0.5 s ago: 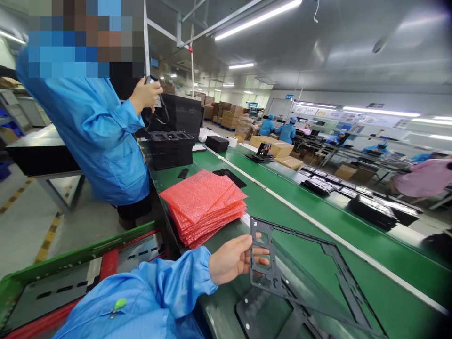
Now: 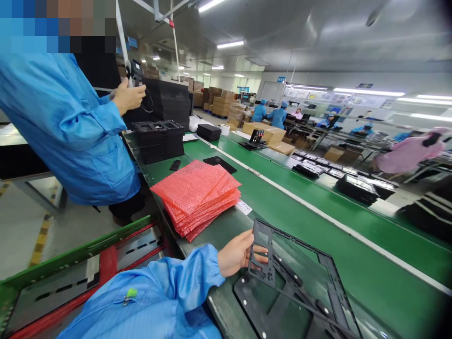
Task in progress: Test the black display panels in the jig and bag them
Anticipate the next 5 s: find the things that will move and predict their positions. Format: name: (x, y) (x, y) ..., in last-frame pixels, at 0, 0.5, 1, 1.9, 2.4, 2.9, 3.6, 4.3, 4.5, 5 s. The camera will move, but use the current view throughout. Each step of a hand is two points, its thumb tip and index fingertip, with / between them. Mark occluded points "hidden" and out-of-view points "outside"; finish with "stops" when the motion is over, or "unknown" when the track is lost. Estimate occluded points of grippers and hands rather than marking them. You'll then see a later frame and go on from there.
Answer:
black plastic tablet frame: (298, 278) (264, 254) (265, 297) (268, 319) (268, 319) (268, 319) (268, 319) hidden hidden hidden
red bubble wrap bag: hidden hidden hidden outside outside (271, 226) (207, 185) (217, 188) stops
black display panel with silver back: hidden hidden hidden hidden hidden outside outside (306, 300) (306, 308) (304, 323)
left hand: (256, 234)/(263, 235) (251, 233)/(256, 229) (277, 267)/(275, 260) outside outside/(365, 312) (261, 210)/(251, 204) (229, 206)/(222, 185) (286, 258)/(278, 259) (285, 255)/(283, 262) (271, 271)/(272, 260)

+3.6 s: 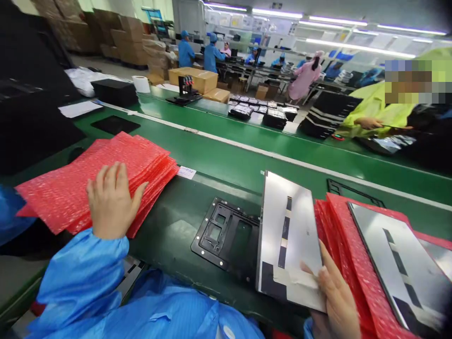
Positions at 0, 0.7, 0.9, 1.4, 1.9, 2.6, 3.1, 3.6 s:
red bubble wrap bag: (95, 179) (118, 174) stops
black display panel with silver back: (290, 240) (241, 228) (243, 231) (245, 240) (245, 240) (245, 240) (244, 241) (240, 239)
left hand: (151, 187)/(132, 166) (220, 207)/(218, 209) (221, 204)/(224, 208) (217, 219)/(218, 210) stops
right hand: (318, 262)/(318, 244) (298, 257)/(258, 246) (271, 248)/(287, 237) (271, 256)/(286, 245) (269, 256)/(285, 246) (269, 258)/(286, 249) (268, 256)/(283, 249) (264, 256)/(271, 240)

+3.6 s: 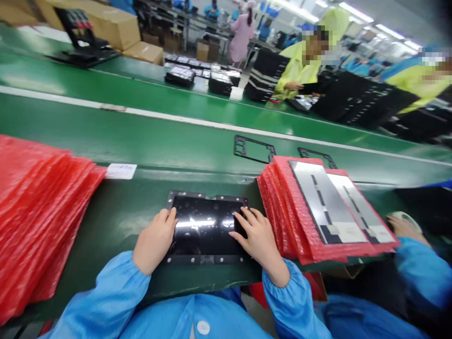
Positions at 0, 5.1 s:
black display panel with silver back: (208, 226) (255, 248)
left hand: (176, 220)/(175, 209) (236, 287)/(254, 274)
right hand: (233, 232)/(236, 214) (259, 195)/(250, 189)

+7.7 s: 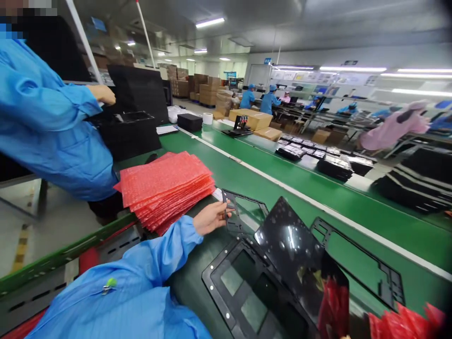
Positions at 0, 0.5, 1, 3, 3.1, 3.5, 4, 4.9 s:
black display panel with silver back: hidden (283, 210) hidden (232, 172) stops
black plastic tablet frame: (246, 215) (217, 249) hidden (314, 295) (314, 295) hidden hidden hidden
black display panel with silver back: outside outside outside outside outside (262, 290) (263, 302) (262, 304)
left hand: (227, 204)/(232, 202) (191, 228)/(200, 223) unknown

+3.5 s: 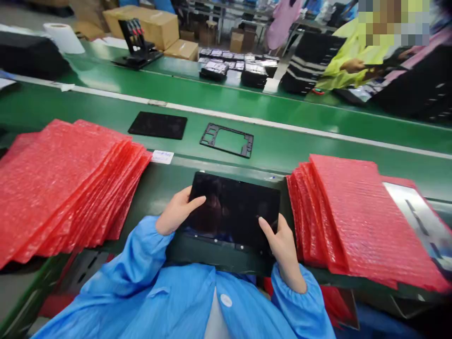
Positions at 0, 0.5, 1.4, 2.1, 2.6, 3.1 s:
left hand: (205, 197)/(205, 190) (206, 202)/(204, 188) (205, 205)/(203, 194) (203, 203)/(203, 194) (203, 223)/(203, 195) (210, 215)/(203, 193)
right hand: (266, 218)/(264, 210) (258, 220)/(270, 208) (257, 223)/(271, 213) (253, 223)/(259, 206) (253, 236)/(262, 207) (231, 199)/(231, 193)

